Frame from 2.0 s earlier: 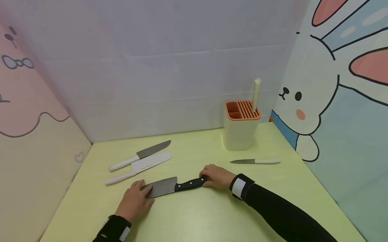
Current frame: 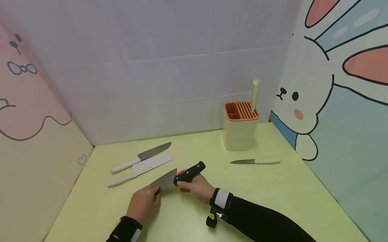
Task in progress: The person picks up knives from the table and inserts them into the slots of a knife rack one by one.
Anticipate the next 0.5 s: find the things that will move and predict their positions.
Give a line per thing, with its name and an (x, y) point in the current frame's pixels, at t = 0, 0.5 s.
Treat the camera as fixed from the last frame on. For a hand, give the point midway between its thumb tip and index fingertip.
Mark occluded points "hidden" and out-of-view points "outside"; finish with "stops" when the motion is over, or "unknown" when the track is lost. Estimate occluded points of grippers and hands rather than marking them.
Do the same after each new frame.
black-handled cleaver: (175, 179) (195, 164)
left hand: (158, 192) (164, 186)
right hand: (177, 179) (198, 163)

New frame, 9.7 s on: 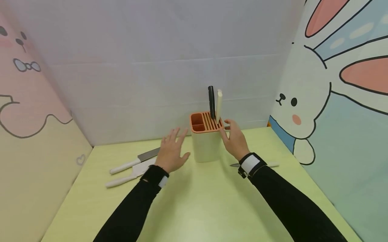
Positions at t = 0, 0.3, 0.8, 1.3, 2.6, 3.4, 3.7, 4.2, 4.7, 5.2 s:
all-white cleaver: (138, 171) (138, 171) (138, 171) (143, 170) (159, 187) (196, 186) (200, 184) (203, 181) (206, 177) (213, 178)
left hand: (187, 142) (131, 167) (122, 183) (122, 183) (138, 213) (174, 201) (180, 198) (182, 193) (186, 192) (195, 192)
right hand: (222, 126) (241, 142) (241, 178) (227, 192) (226, 193) (227, 190) (228, 189) (217, 192) (202, 192) (208, 190)

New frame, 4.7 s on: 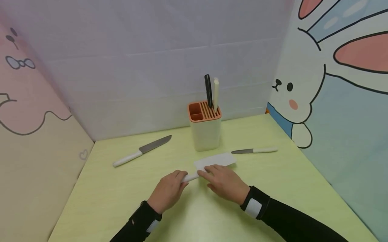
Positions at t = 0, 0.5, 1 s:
left hand: (187, 180) (196, 179) (196, 157)
right hand: (202, 179) (208, 177) (213, 165)

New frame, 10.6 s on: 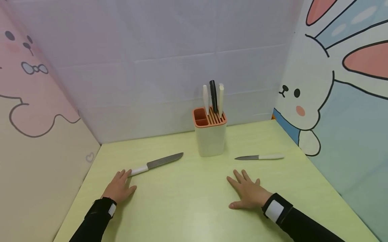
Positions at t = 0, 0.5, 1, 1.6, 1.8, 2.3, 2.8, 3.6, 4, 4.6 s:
large knife with white handle and gray blade: (151, 165) (165, 176) (190, 181) (200, 178) (201, 176) (202, 176) (204, 176) (203, 173) (204, 176) (216, 160)
left hand: (132, 179) (143, 187) (167, 190) (179, 191) (180, 191) (181, 186) (197, 145) (208, 131) stops

